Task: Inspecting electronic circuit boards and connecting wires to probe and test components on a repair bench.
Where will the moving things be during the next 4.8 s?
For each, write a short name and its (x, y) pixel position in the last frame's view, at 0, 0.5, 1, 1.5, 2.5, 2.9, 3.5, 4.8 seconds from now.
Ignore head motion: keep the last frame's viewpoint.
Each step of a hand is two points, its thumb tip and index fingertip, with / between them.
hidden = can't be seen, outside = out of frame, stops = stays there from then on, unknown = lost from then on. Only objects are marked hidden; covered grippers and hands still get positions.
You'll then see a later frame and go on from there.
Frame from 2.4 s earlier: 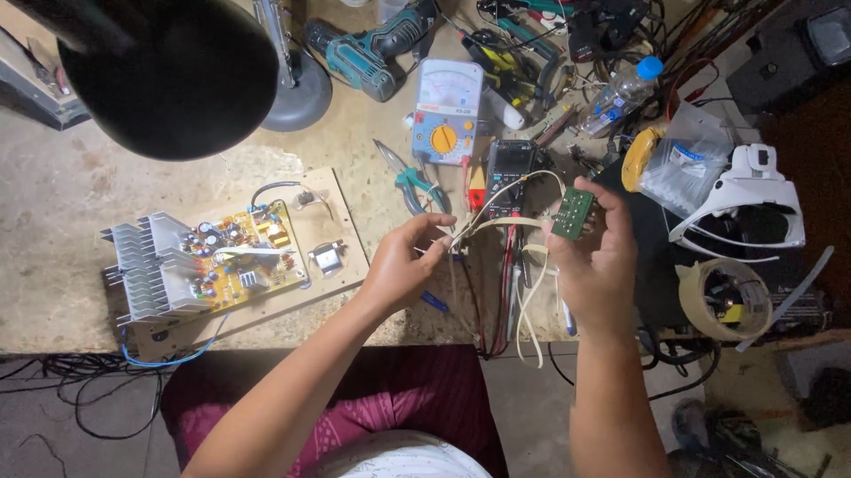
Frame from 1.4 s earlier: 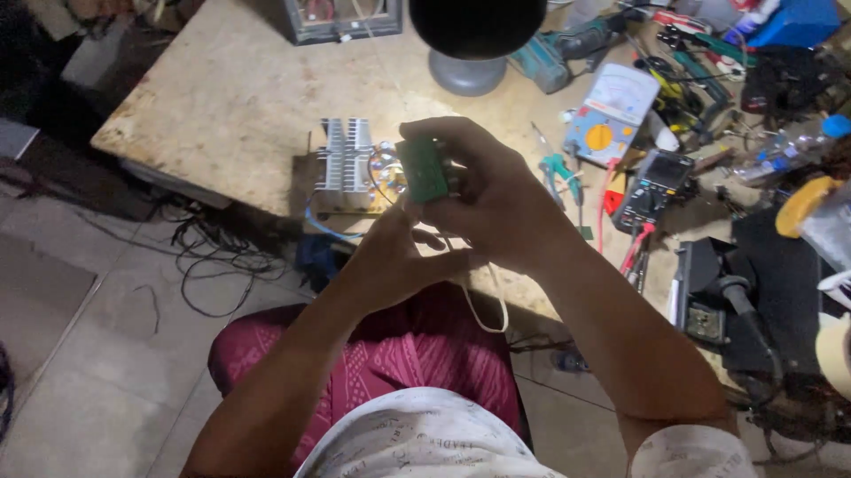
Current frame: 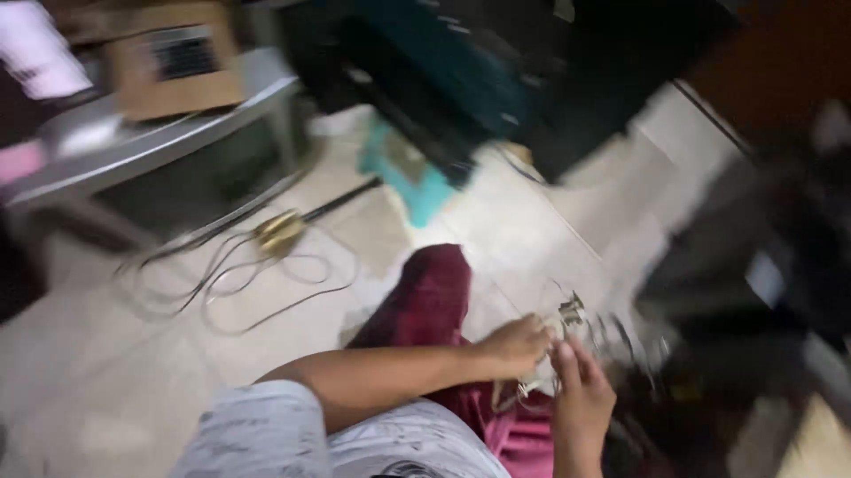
small green circuit board with cream wires: (570, 319) (431, 277) (304, 266) (274, 298) (291, 340) (260, 354) (271, 361) outside
left hand: (551, 335)/(541, 355) (469, 282)/(463, 316) (340, 265)/(359, 277) (278, 289)/(315, 295) (294, 312)/(304, 332) (278, 348)/(287, 364) (295, 354)/(271, 383) outside
right hand: (559, 346)/(556, 340) (474, 320)/(469, 298) (376, 293)/(369, 270) (354, 281)/(343, 264) (318, 320)/(282, 273) (299, 367)/(255, 312) (276, 394)/(253, 339) outside/(159, 1)

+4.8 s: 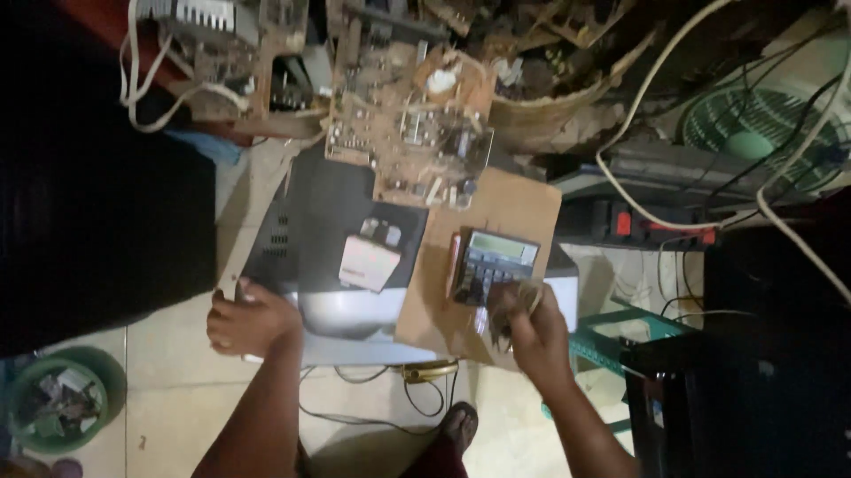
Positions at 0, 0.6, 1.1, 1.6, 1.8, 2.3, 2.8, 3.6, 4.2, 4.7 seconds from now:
small green circuit board with cream wires: (511, 311) (568, 10) (557, 54) (510, 45) stops
left hand: (241, 282)/(216, 297) (248, 274)/(243, 287) stops
right hand: (510, 295)/(506, 300) (565, 13)/(575, 13) (575, 64)/(574, 58) (523, 64)/(559, 31) (510, 97)/(550, 63) (513, 92)/(531, 87) (511, 90)/(534, 80) (515, 100)/(537, 79) stops

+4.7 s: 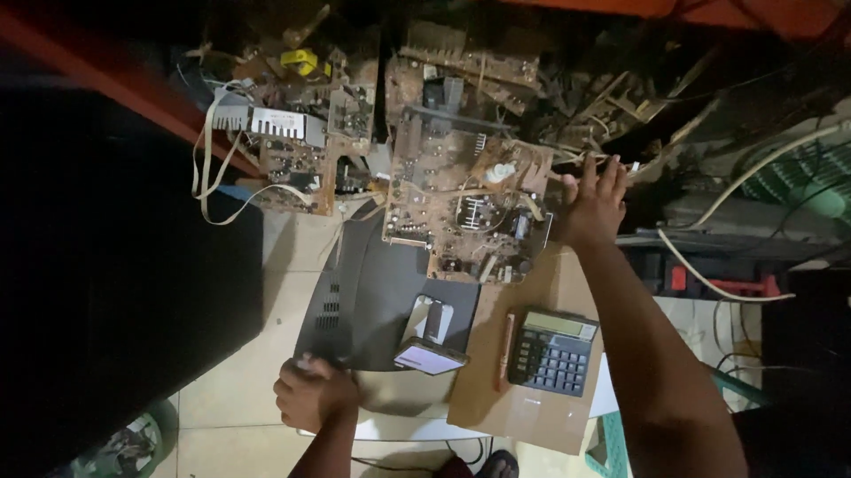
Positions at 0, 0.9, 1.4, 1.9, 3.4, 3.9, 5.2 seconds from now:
dusty brown circuit board with finned heatsink: (468, 61) (470, 61) (471, 58) hidden (536, 86) (523, 72) (578, 84)
right hand: (567, 180)/(590, 157) (556, 87)/(544, 86) (542, 85)/(534, 67) (567, 95)/(569, 91) (638, 73)/(655, 82) (562, 83)/(551, 46) (473, 59)/(506, 24)

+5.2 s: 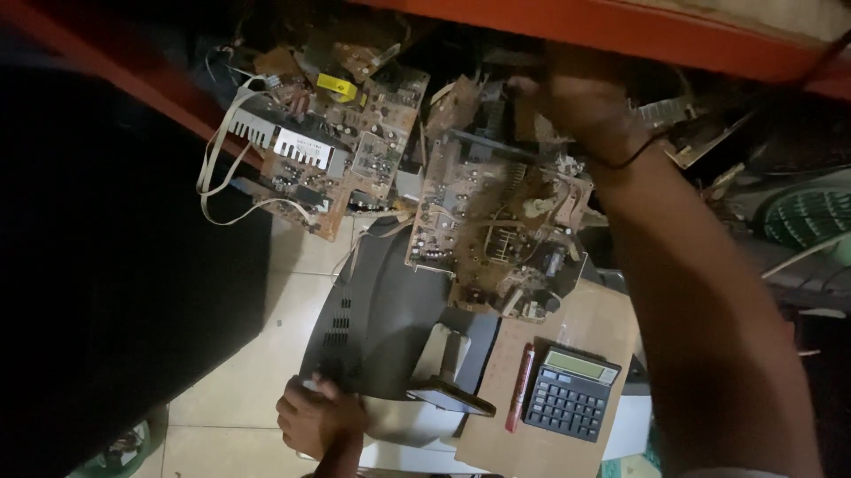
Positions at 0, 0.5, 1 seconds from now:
dusty brown circuit board with finned heatsink: (632, 117) (558, 111) (608, 112)
right hand: (521, 79)/(561, 46) (664, 7)/(671, 33) (724, 90)/(814, 42)

